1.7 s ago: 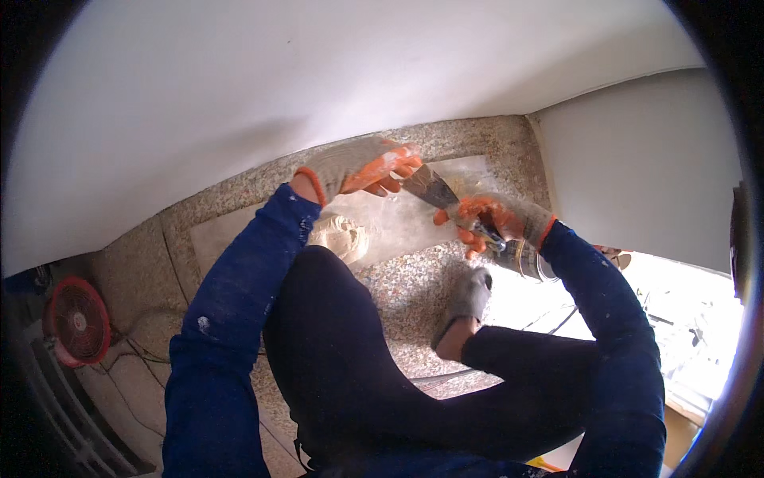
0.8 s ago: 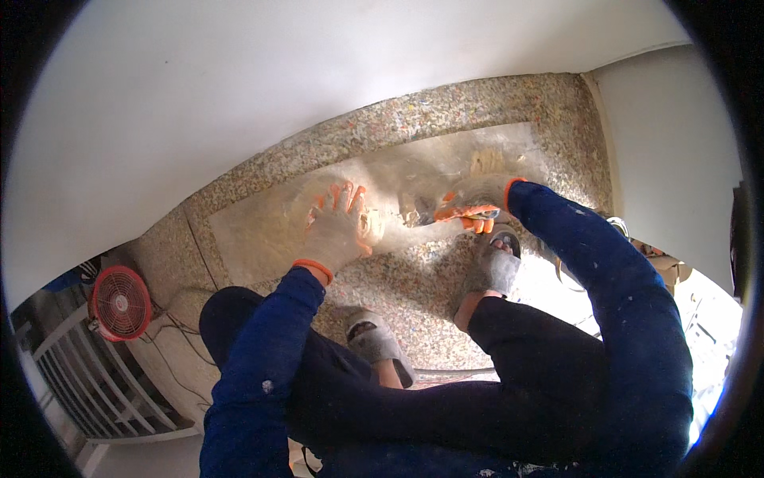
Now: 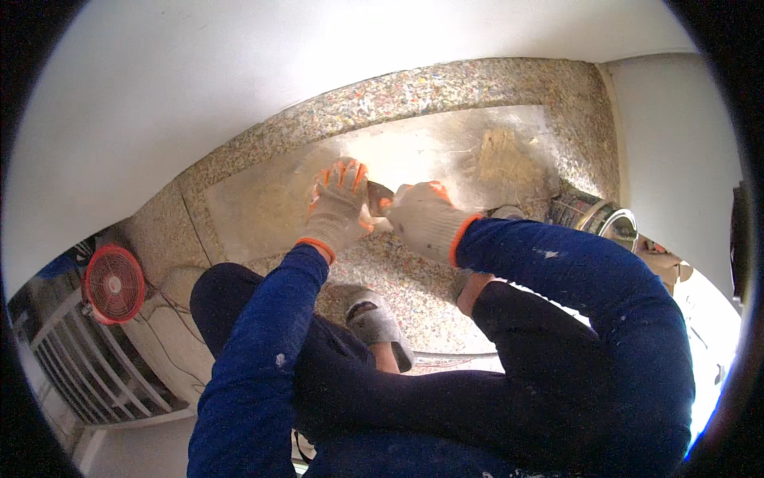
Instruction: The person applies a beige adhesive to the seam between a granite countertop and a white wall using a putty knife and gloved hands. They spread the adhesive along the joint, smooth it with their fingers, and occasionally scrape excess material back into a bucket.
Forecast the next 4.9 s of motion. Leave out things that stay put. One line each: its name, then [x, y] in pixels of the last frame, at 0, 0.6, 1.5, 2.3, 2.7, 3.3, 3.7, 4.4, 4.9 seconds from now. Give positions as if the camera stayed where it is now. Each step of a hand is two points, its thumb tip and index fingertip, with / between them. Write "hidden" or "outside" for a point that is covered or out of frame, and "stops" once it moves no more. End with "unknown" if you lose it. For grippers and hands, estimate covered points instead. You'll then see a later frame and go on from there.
metal putty knife: [387, 201] [418, 194] [426, 191] [409, 173] [438, 161] [446, 177] [449, 184] stops
rolled strip of beige putty: hidden [381, 197] [385, 184] [377, 176] [372, 174] [363, 169] [412, 148] [418, 152] [415, 140]
left hand: [372, 225]/[362, 168] [364, 228]/[365, 169] [369, 152]/[399, 163] [380, 176]/[373, 160] [368, 161]/[371, 170] [330, 148]/[383, 169] [310, 149]/[352, 160] [291, 134]/[355, 128] [333, 126]/[394, 154]
right hand: [415, 229]/[406, 217] [447, 219]/[444, 214] [442, 199]/[422, 184] [426, 194]/[415, 171] [454, 178]/[439, 159] [373, 203]/[354, 153] [413, 157]/[398, 147] [418, 146]/[403, 148] [414, 140]/[403, 142]

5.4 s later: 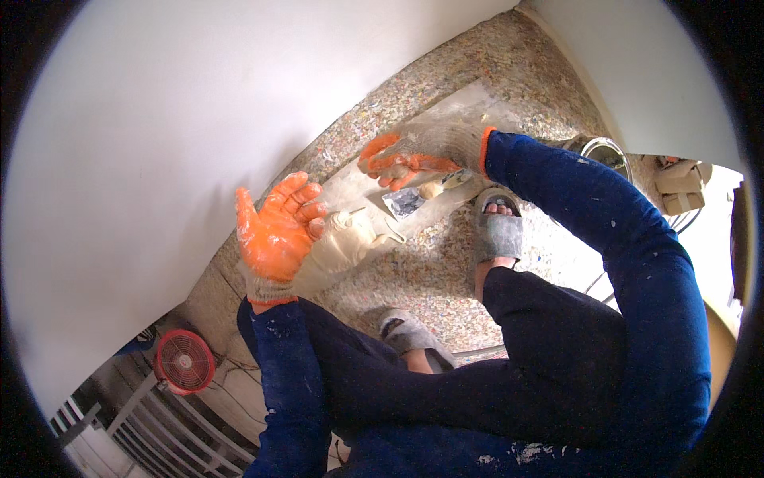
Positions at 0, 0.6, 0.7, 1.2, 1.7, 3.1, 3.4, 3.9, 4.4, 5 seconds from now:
rolled strip of beige putty: [370, 161] [495, 163] [520, 165] [593, 176] [607, 179] [594, 150] [567, 147] [501, 144] [471, 109] [498, 51]
left hand: [238, 192]/[299, 179] [329, 172]/[365, 178] [343, 166]/[378, 174] [502, 150]/[522, 148] [608, 161]/[614, 161] [606, 136]/[618, 132] [584, 134]/[601, 141] [503, 134]/[511, 122] [463, 116]/[463, 104] [502, 50]/[500, 50]
right hand: [375, 161]/[365, 162] [590, 192]/[587, 175] [576, 191]/[572, 181] [603, 190]/[602, 174] [612, 188]/[616, 165] [606, 159]/[633, 140] [601, 141]/[610, 119] [524, 151]/[507, 119] [494, 102]/[472, 89] [520, 43]/[505, 40]

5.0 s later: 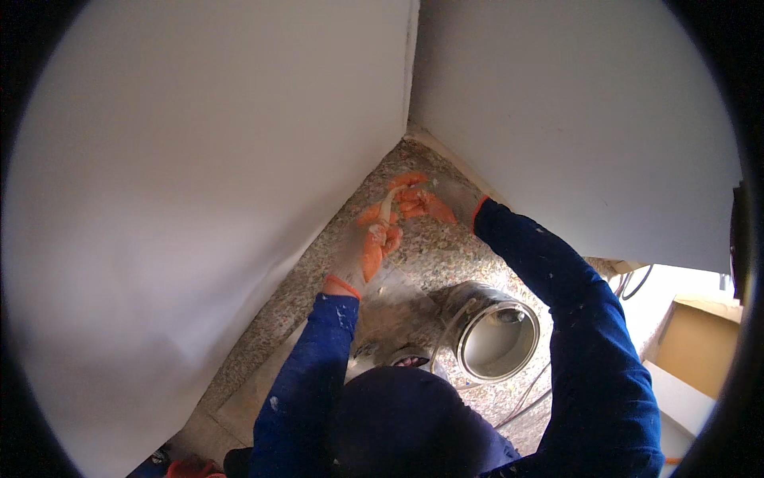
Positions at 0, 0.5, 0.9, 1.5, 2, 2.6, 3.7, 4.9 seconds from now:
rolled strip of beige putty: [386, 212] [391, 163] [380, 173] [381, 174] [386, 176] [381, 178] [374, 185] [372, 186]
left hand: [383, 219]/[387, 208] [389, 182]/[390, 171] [371, 191]/[371, 175] [371, 200]/[373, 189] [375, 207]/[372, 191] [349, 207]/[352, 189] [345, 215]/[349, 205] [338, 215]/[343, 205]
right hand: [408, 191]/[395, 186] [409, 156]/[400, 142] [409, 169]/[400, 149] [398, 153]/[407, 144] [406, 145]/[410, 135] [405, 166]/[406, 148] [386, 174]/[389, 162] [383, 174]/[394, 154]

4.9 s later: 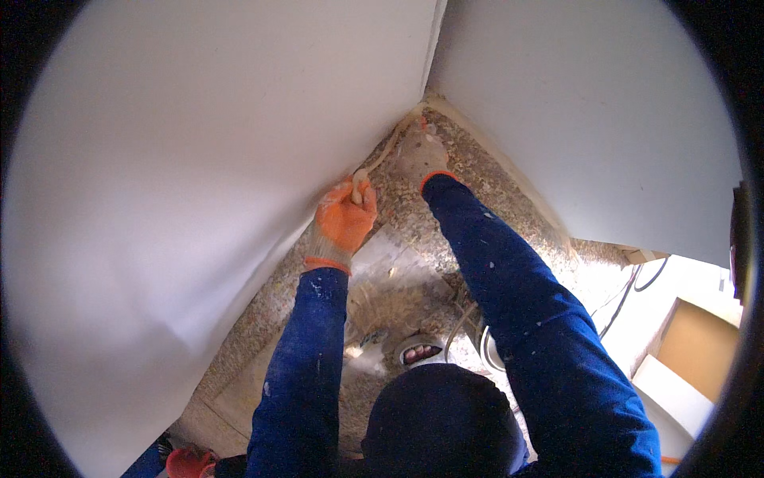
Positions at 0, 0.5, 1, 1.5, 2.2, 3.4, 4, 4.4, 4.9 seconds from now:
rolled strip of beige putty: [382, 155] [376, 161] [370, 159] [365, 162] [367, 164] [357, 175] [353, 179] [355, 189] [357, 179]
left hand: [344, 186]/[350, 176] [344, 187]/[349, 175] [340, 185]/[347, 173] [336, 193]/[342, 179] [325, 198]/[335, 187] [320, 204]/[330, 192] [326, 217]/[334, 203] [339, 214]/[341, 201] [334, 212]/[335, 198]
right hand: [393, 144]/[405, 123] [390, 152]/[397, 137] [378, 159]/[384, 149] [372, 167]/[376, 158] [391, 148]/[409, 124] [371, 186]/[388, 157] [366, 201]/[364, 177] [370, 191]/[364, 178] [374, 198]/[371, 172]

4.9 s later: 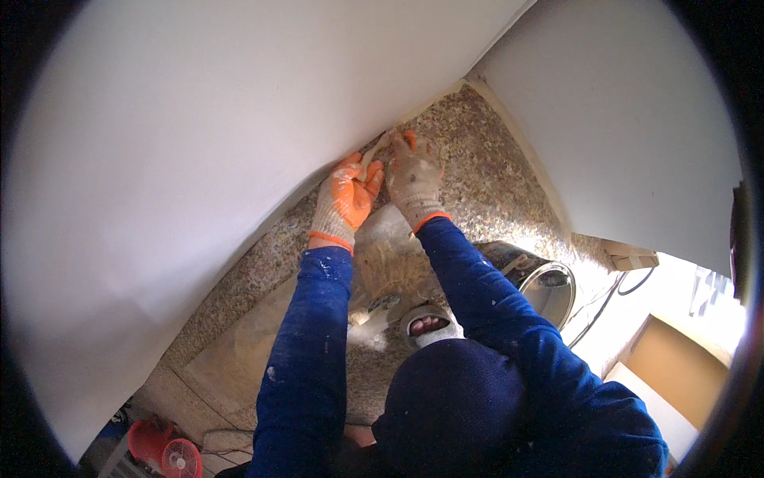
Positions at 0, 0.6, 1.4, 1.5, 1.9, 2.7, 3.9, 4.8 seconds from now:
rolled strip of beige putty: [386, 139] [379, 142] [360, 154] stops
left hand: [359, 166]/[358, 154] [341, 175]/[343, 167] [325, 175]/[335, 171] [324, 174]/[334, 170] [324, 175]/[336, 169] [321, 178]/[332, 172] [339, 178]/[346, 169] [329, 177]/[333, 175]
right hand: [399, 160]/[400, 135] [383, 164]/[393, 136] [363, 169]/[379, 136] [369, 164]/[389, 134] [372, 160]/[391, 133] [386, 134]/[409, 114] [364, 176]/[359, 160] [374, 170]/[377, 149]

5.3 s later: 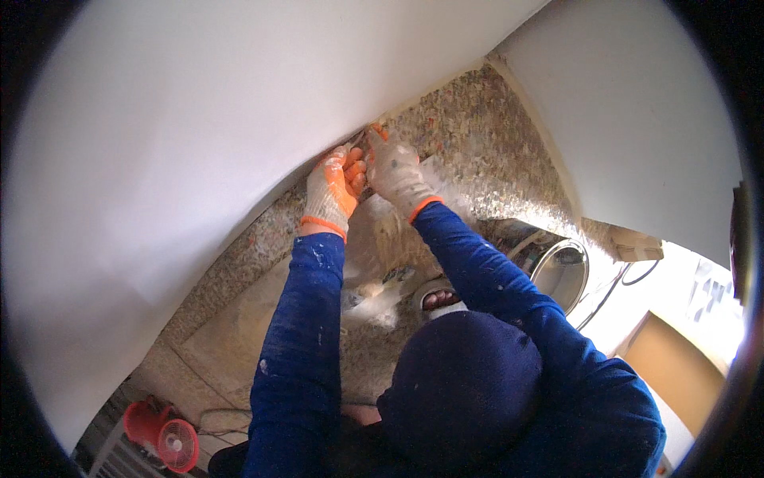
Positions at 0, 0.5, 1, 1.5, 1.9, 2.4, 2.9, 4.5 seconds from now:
left hand: [342, 150]/[345, 149] [337, 151]/[342, 149] [343, 147]/[352, 145] [340, 147]/[351, 151] [367, 176]/[369, 149] [363, 181]/[354, 149] [348, 180]/[338, 156] [236, 366]/[238, 344]
right hand: [372, 158]/[377, 134] [376, 152]/[377, 132] [369, 164]/[371, 146] [376, 156]/[371, 136] [399, 141]/[399, 123] [376, 156]/[381, 142] [382, 154]/[381, 132] [363, 141]/[388, 116]

